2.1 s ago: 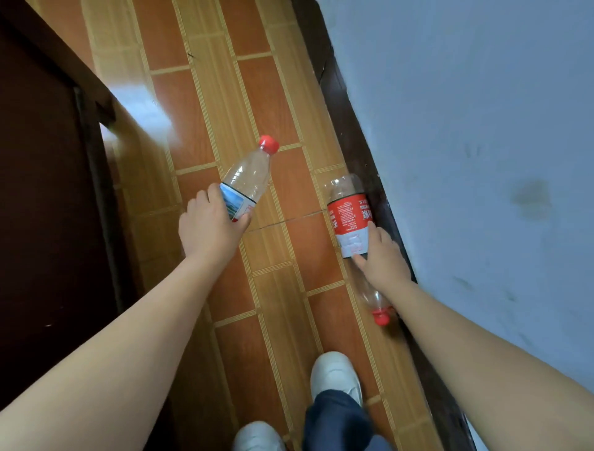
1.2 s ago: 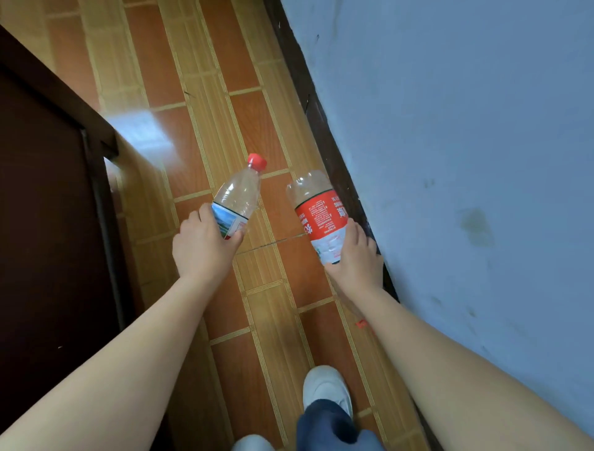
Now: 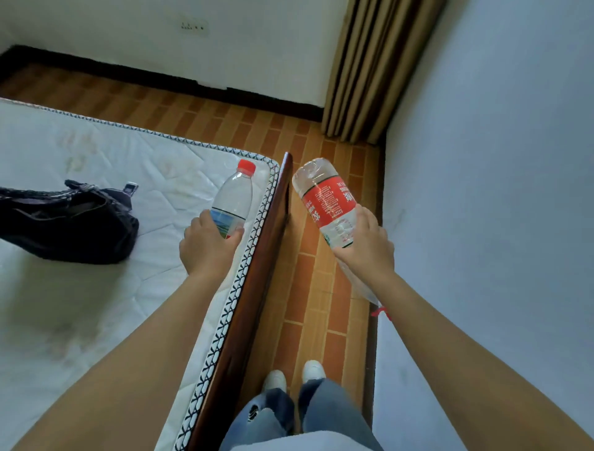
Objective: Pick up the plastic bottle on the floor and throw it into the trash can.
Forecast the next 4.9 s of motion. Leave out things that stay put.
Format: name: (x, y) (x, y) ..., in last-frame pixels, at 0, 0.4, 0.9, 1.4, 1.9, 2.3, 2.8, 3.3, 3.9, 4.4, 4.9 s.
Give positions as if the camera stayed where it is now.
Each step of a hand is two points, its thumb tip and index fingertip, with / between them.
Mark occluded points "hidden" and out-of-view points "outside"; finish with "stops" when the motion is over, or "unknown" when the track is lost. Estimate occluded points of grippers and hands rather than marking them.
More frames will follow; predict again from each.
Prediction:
small clear bottle with blue label and red cap: (230, 208) (103, 315) outside hidden hidden hidden hidden hidden hidden hidden hidden
large clear bottle with red label: (340, 228) (240, 260) outside outside hidden hidden hidden hidden hidden hidden hidden
left hand: (240, 222)/(210, 219) (126, 320)/(83, 334) outside unknown
right hand: (326, 244)/(356, 206) (248, 284)/(243, 227) outside unknown

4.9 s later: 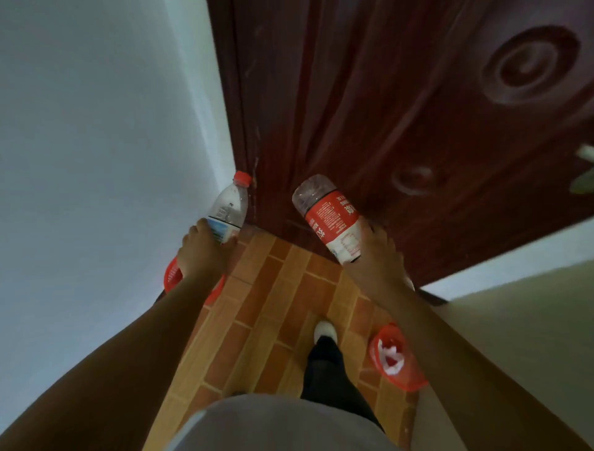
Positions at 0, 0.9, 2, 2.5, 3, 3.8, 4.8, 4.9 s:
small clear bottle with blue label and red cap: (225, 218) (141, 266) (174, 279) (189, 277) (191, 282) stops
large clear bottle with red label: (345, 242) (238, 185) (229, 241) (229, 244) (228, 243) (198, 254) (197, 269) (197, 271)
left hand: (235, 237)/(210, 225) (162, 251)/(136, 275) (191, 268)/(172, 278) (205, 273)/(186, 279) (186, 284)/(172, 284) (185, 302)/(177, 300) stops
right hand: (340, 260)/(363, 215) (247, 204)/(232, 166) (234, 250)/(226, 229) (232, 252)/(225, 231) (232, 251)/(223, 231) (203, 259)/(187, 246) (204, 282)/(195, 264) (205, 280)/(197, 262)

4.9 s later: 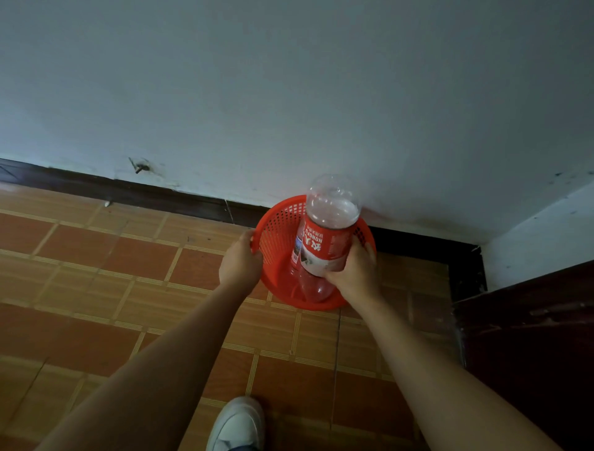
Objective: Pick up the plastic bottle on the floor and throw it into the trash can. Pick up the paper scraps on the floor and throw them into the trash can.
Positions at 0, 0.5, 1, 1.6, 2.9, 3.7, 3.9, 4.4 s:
large clear bottle with red label: (326, 244) (341, 241) (340, 227) (340, 227) hidden hidden hidden hidden
left hand: (261, 245)/(259, 229) (261, 244)/(257, 229) (243, 226)/(237, 208) unknown
right hand: (312, 267)/(342, 237) (338, 266)/(365, 235) (368, 254)/(385, 230) unknown

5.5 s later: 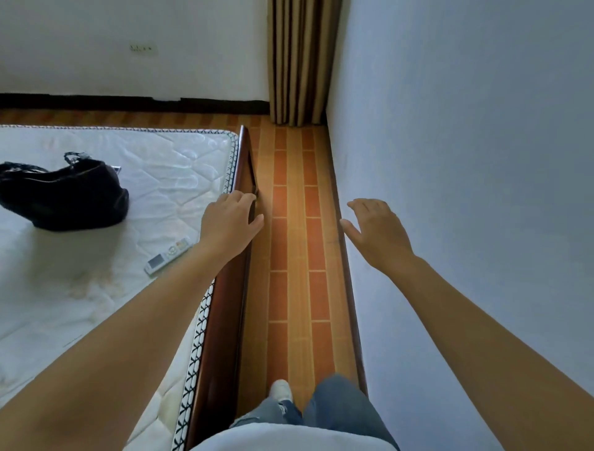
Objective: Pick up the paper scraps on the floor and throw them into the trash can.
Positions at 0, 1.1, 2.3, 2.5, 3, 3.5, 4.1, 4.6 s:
left hand: (260, 212)/(251, 194) (255, 56)/(247, 52) (200, 4)/(189, 6) (196, 2)/(184, 4) (188, 9)/(176, 13) (160, 39)/(150, 42) (167, 115)/(157, 118) (180, 158)/(169, 160)
right hand: (343, 219)/(350, 207) (309, 52)/(311, 51) outside outside outside (175, 19)/(168, 18) (176, 100)/(169, 98) (182, 137)/(176, 136)

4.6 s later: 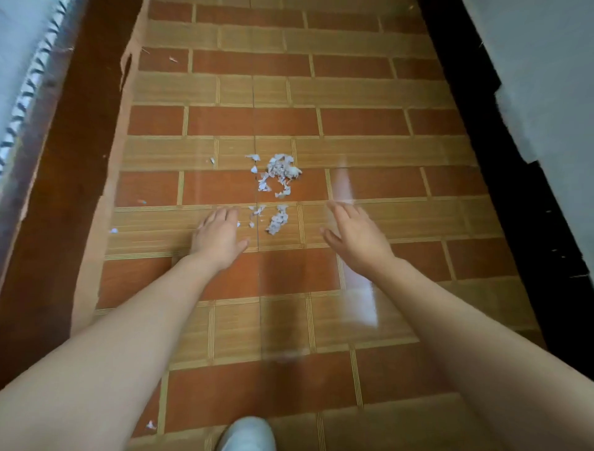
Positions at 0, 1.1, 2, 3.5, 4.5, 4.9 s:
pile of white paper scraps: (278, 186) (275, 179) (275, 174) (271, 209) (271, 213) (262, 222)
left hand: (248, 236)/(234, 205) (253, 218)/(231, 197) stops
right hand: (321, 226)/(329, 200) (269, 223)/(274, 211) (278, 179)/(285, 152) (261, 178)/(250, 165) (281, 206)/(282, 182) (276, 222)/(270, 197)

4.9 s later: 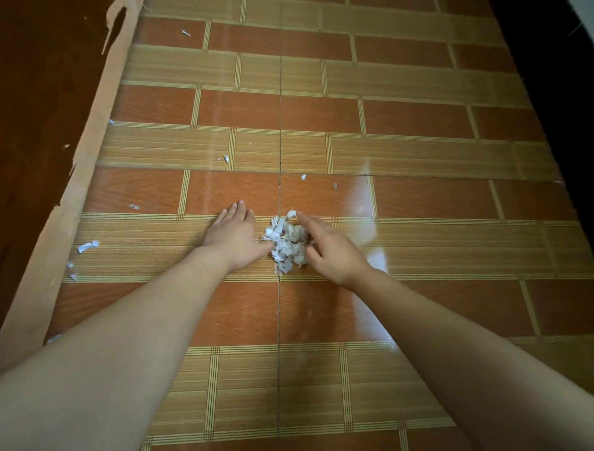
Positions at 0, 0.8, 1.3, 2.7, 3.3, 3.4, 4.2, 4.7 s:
pile of white paper scraps: (287, 243) (299, 244) (280, 252) (269, 261) (238, 260) (238, 271) (242, 265) (240, 240)
left hand: (275, 238)/(250, 202) (305, 257)/(312, 238) (279, 246)/(290, 239) (254, 263)/(277, 246) (219, 254)/(235, 231) (224, 266)/(239, 243) (237, 284)/(251, 261) (235, 253)/(246, 226)
right hand: (306, 244)/(299, 209) (356, 262)/(352, 232) (352, 269)/(346, 238) (328, 258)/(322, 225) (330, 259)/(326, 226) (330, 260)/(325, 228) (333, 271)/(326, 238) (306, 248)/(304, 217)

